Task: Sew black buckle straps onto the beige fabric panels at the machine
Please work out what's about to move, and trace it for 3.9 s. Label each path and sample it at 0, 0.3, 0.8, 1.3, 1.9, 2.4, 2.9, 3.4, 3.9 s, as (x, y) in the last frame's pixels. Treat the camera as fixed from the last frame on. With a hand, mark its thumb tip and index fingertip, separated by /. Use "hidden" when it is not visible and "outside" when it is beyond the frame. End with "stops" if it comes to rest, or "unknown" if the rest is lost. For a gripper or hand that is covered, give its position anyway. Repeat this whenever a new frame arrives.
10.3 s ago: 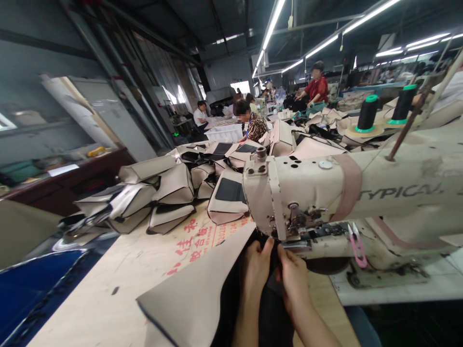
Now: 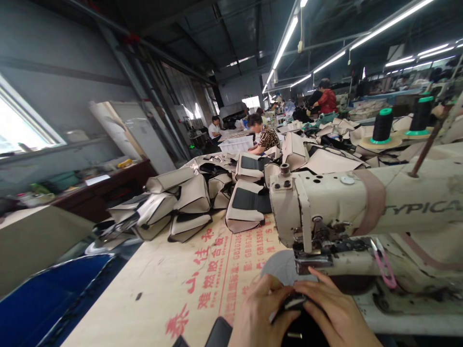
beige bag with black lining and buckle strap: (293, 323) (297, 327) (299, 332) (304, 331) (314, 330) (309, 341) (311, 345) (314, 331) (310, 323)
left hand: (295, 314)/(301, 297) (288, 326)/(291, 302) unknown
right hand: (305, 306)/(293, 292) (298, 319)/(299, 313) (306, 330)/(312, 329) (312, 330)/(325, 333) unknown

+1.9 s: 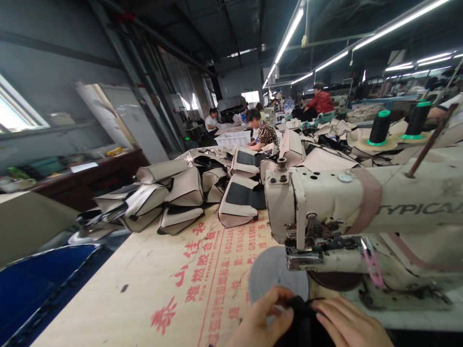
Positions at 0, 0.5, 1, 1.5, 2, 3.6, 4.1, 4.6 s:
beige bag with black lining and buckle strap: (300, 326) (295, 337) (297, 341) (300, 327) (297, 319) (248, 276) (251, 273) (225, 282)
left hand: (296, 316)/(297, 309) (264, 325)/(279, 294) (283, 316)/(290, 306) (282, 316)/(301, 297) (282, 288)/(294, 288) unknown

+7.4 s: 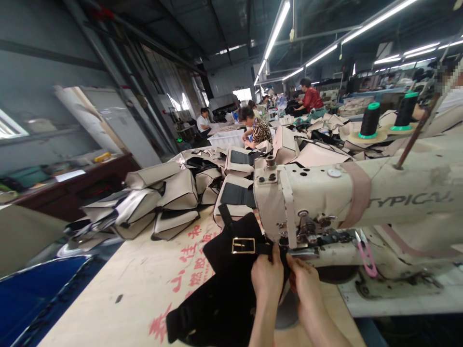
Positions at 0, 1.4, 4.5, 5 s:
beige bag with black lining and buckle strap: (226, 289) (224, 291) (225, 267) (214, 253)
left hand: (275, 247)/(276, 257) (275, 246)/(277, 261) (271, 243)/(273, 245) (237, 229)/(241, 235)

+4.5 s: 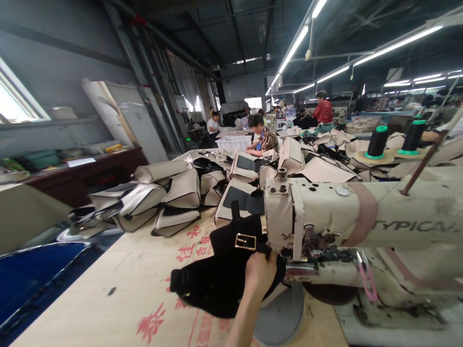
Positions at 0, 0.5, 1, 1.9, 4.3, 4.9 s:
beige bag with black lining and buckle strap: (224, 272) (215, 255) (208, 260) (160, 325) (279, 340) (275, 344)
left hand: (272, 252)/(273, 254) (239, 235)/(242, 240) (249, 246)/(245, 233) (214, 316)/(219, 290) (269, 345)/(274, 311) (270, 334)/(284, 320)

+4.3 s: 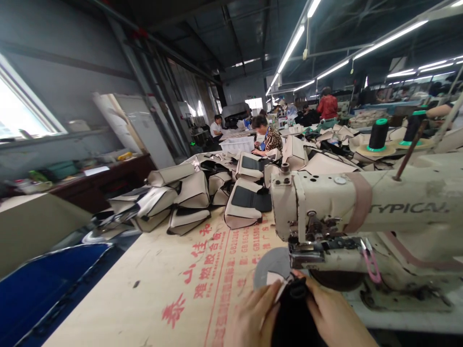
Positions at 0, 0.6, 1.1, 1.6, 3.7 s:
beige bag with black lining and buckle strap: (289, 313) (285, 314) (293, 302) (292, 301) (239, 305)
left hand: (280, 315)/(283, 288) (281, 307)/(292, 295) (283, 297)/(294, 284) (278, 290)/(293, 287) (296, 264)/(279, 266)
right hand: (310, 296)/(295, 272) (305, 305)/(289, 295) (306, 292)/(303, 302) (306, 289)/(296, 280) (297, 260)/(288, 264)

